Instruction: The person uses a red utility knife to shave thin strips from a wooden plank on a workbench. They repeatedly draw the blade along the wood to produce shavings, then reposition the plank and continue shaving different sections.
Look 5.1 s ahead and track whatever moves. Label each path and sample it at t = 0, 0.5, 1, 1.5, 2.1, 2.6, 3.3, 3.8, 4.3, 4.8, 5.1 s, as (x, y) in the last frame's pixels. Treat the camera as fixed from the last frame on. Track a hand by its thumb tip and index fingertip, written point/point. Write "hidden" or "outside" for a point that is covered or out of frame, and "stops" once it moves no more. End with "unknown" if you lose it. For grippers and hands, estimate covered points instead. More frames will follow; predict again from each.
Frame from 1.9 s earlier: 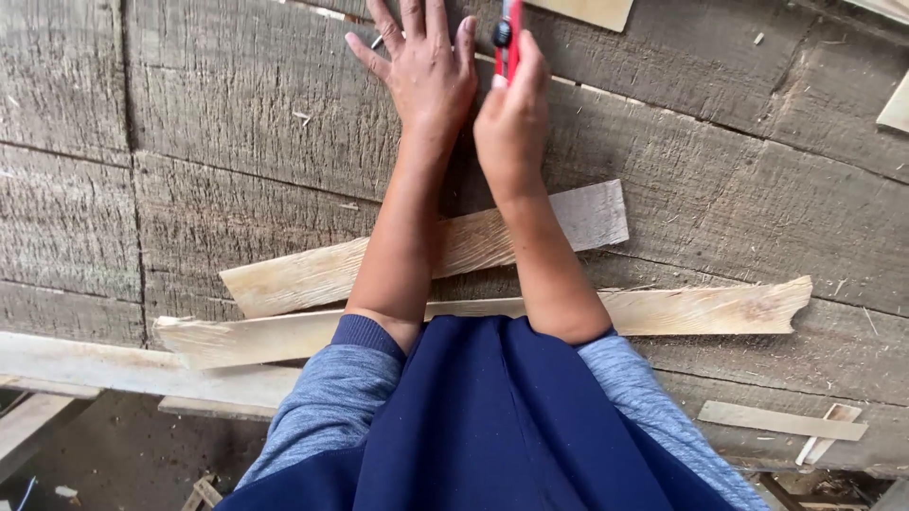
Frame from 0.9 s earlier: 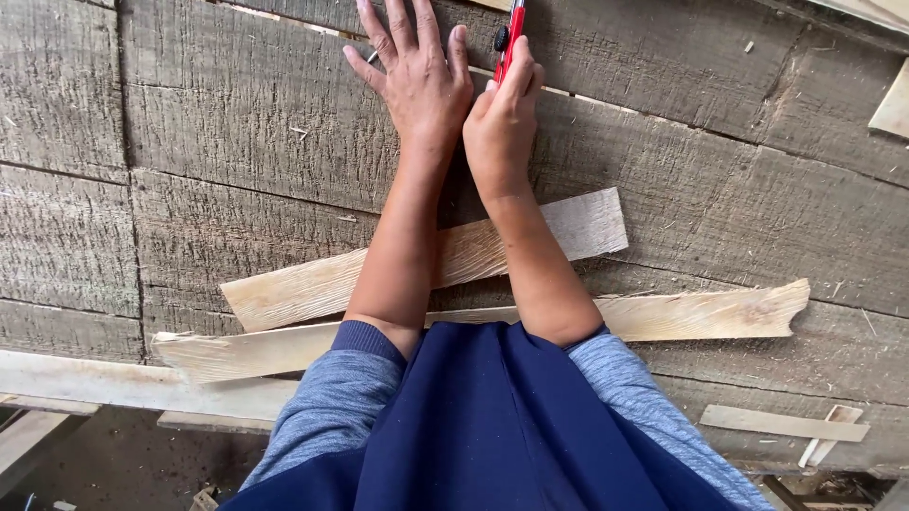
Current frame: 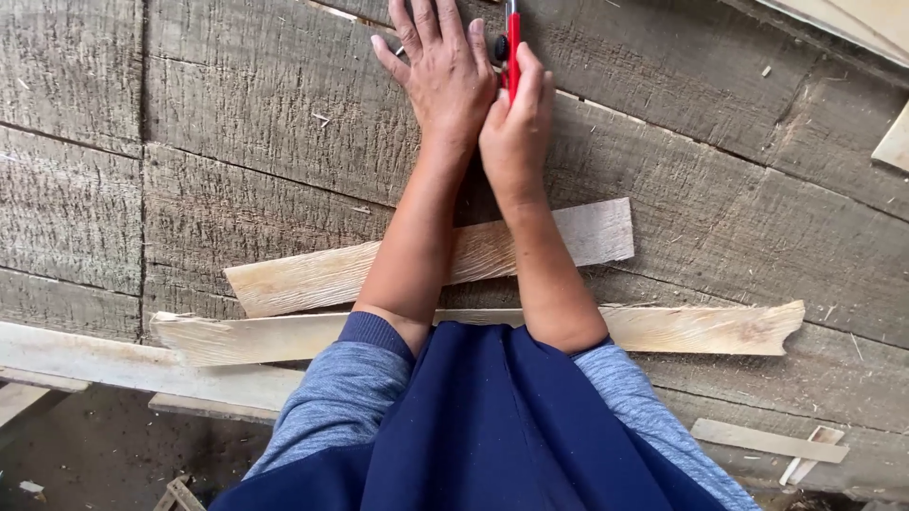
red utility knife: (511, 51) (492, 44) (443, 29) (417, 21) (416, 13) (424, 20) (518, 342) (552, 386) (625, 386) (616, 367) (678, 368)
long wood strip with ragged ends: (483, 321) (483, 321) (483, 321) (483, 321) (483, 321) (483, 321) (483, 321) (487, 307) (546, 288) (507, 286) (519, 281)
left hand: (474, 23)/outside (434, 16)/outside (390, 1)/outside outside outside outside (467, 286)/(475, 254) (504, 363)/(525, 335) (555, 366)/(577, 368) (540, 364)/(566, 344) (574, 344)/(560, 317)
right hand: (514, 95)/(525, 43) (484, 91)/(501, 40) (438, 81)/(450, 26) (420, 71)/(425, 15) (416, 68)/(419, 5) (423, 69)/(432, 10) (505, 335)/(524, 341) (575, 412)/(566, 370) (632, 381)/(647, 394) (622, 380)/(627, 366) (669, 366)/(678, 357)

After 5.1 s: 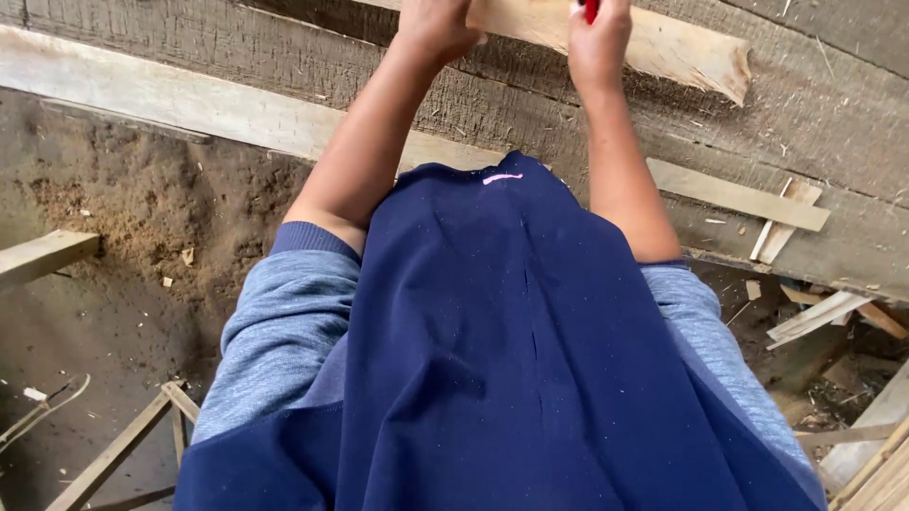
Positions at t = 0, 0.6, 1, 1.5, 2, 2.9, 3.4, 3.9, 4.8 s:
red utility knife: (588, 10) (599, 47) (627, 48) (552, 24) outside outside outside hidden hidden
long wood strip with ragged ends: (440, 7) (439, 25) (444, 23) (435, 16) (400, 15) (356, 20) (386, 6) (429, 16) (546, 17)
left hand: (489, 39)/(472, 4) (525, 53)/outside (548, 62)/(538, 7) (534, 65)/outside (464, 70)/outside (445, 84)/outside (447, 64)/outside (516, 62)/(512, 4) (507, 66)/(563, 18)
right hand: (580, 13)/outside (584, 56)/(597, 40) (603, 58)/(627, 40) (548, 37)/(557, 19) (521, 7)/outside outside outside unknown

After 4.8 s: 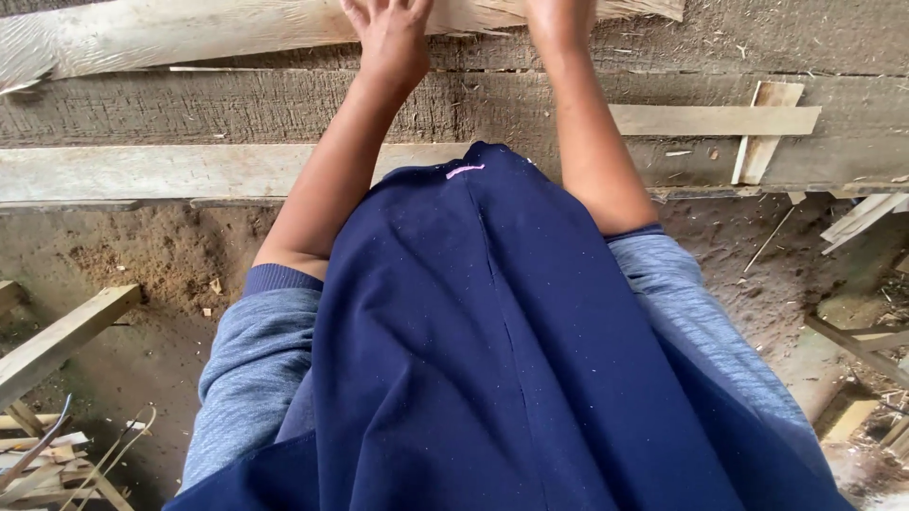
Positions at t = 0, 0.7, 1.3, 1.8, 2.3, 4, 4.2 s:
red utility knife: hidden (549, 42) (683, 115) (702, 73) (601, 62) (663, 86) (657, 65)
long wood strip with ragged ends: (341, 20) (361, 39) (500, 101) (500, 101) (456, 43) hidden (430, 3)
narrow flat wooden slat: (713, 121) (713, 121) (735, 120) (675, 63) (601, 86) hidden (601, 72)
left hand: (394, 51)/outside (498, 75)/(539, 24) (615, 134)/(633, 100) unknown
right hand: (521, 1)/outside (551, 57)/(561, 25) (688, 142)/(690, 113) (674, 84)/(723, 53) (583, 60)/(637, 8) outside/(661, 14) (659, 8)/(653, 7)

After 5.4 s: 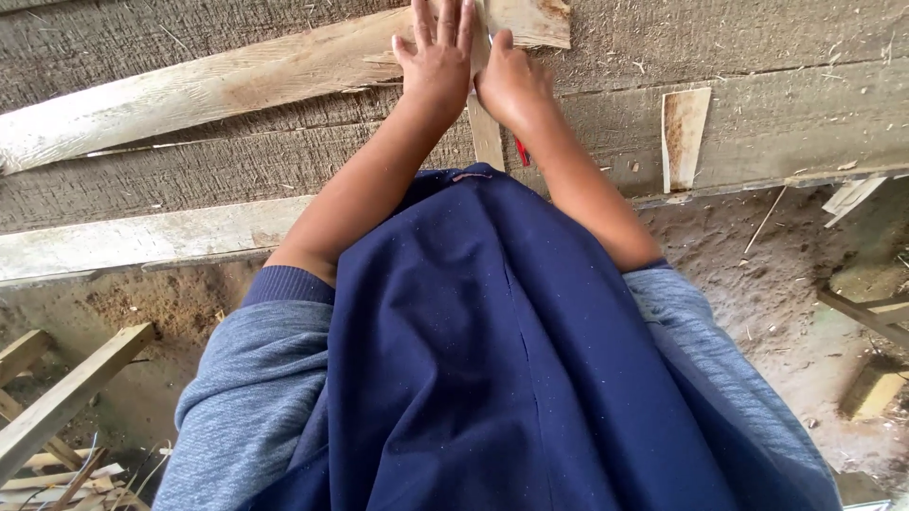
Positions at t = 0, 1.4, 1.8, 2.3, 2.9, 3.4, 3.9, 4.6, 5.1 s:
red utility knife: (520, 145) (523, 145) (528, 162) (520, 97) (526, 178) (524, 110) (524, 129) (526, 122) (514, 101)
left hand: (459, 72)/outside (476, 71)/(468, 1) (479, 79)/outside (481, 82)/outside (481, 80)/outside (474, 81)/outside (466, 73)/outside (477, 84)/outside (474, 81)/outside
right hand: (500, 68)/(500, 47) (492, 76)/(502, 48) (494, 82)/(515, 60) (485, 21)/outside (493, 91)/(512, 69) (486, 18)/outside (491, 58)/(502, 24) (496, 31)/(505, 13) (483, 26)/outside

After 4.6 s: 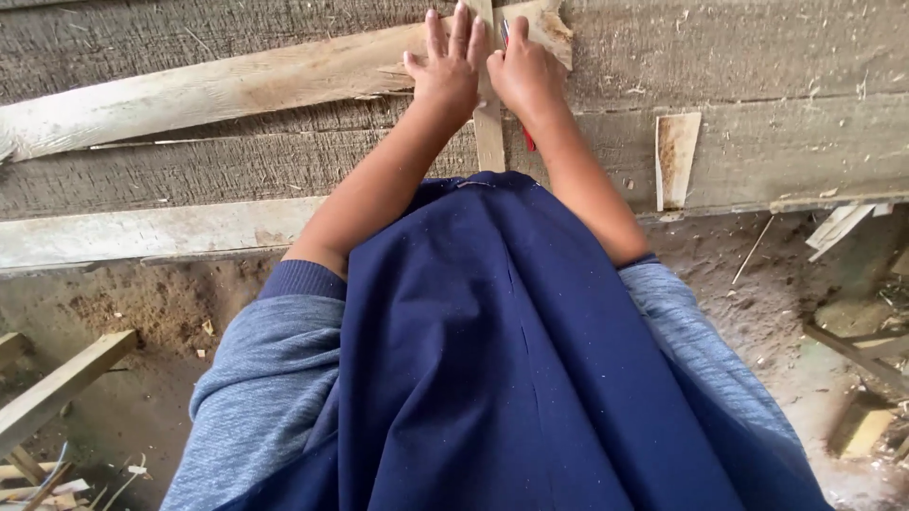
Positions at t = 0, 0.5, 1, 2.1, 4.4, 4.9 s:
red utility knife: (528, 136) (518, 116) (524, 183) (529, 152) (564, 136) hidden
long wood strip with ragged ends: (284, 78) (284, 78) (284, 78) (284, 78) hidden (297, 151)
left hand: (484, 100)/(478, 16) (480, 96)/(474, 16) (490, 99)/(474, 21) (465, 85)/(479, 13) unknown
right hand: (503, 51)/(513, 35) (492, 45)/(505, 18) (500, 100)/(508, 97) (499, 80)/(512, 51) (595, 48)/(612, 30) unknown

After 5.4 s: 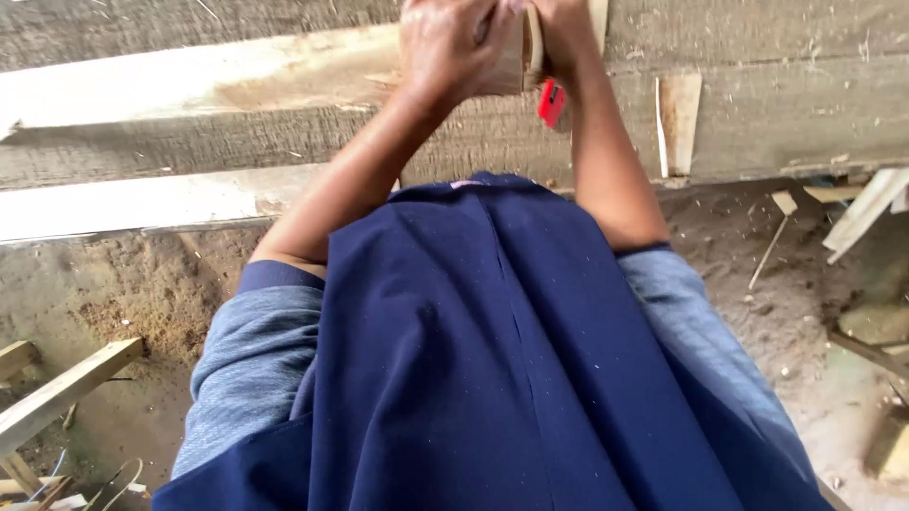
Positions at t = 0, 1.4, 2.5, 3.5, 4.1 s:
red utility knife: hidden (566, 69) (505, 43) (486, 31) (492, 52)
long wood strip with ragged ends: (284, 74) (266, 87) (288, 108) (284, 105) (284, 101)
left hand: (510, 1)/(487, 27) (467, 12)/(484, 0) (475, 67)/(462, 5) (474, 62)/(461, 15) (479, 65)/(462, 4)

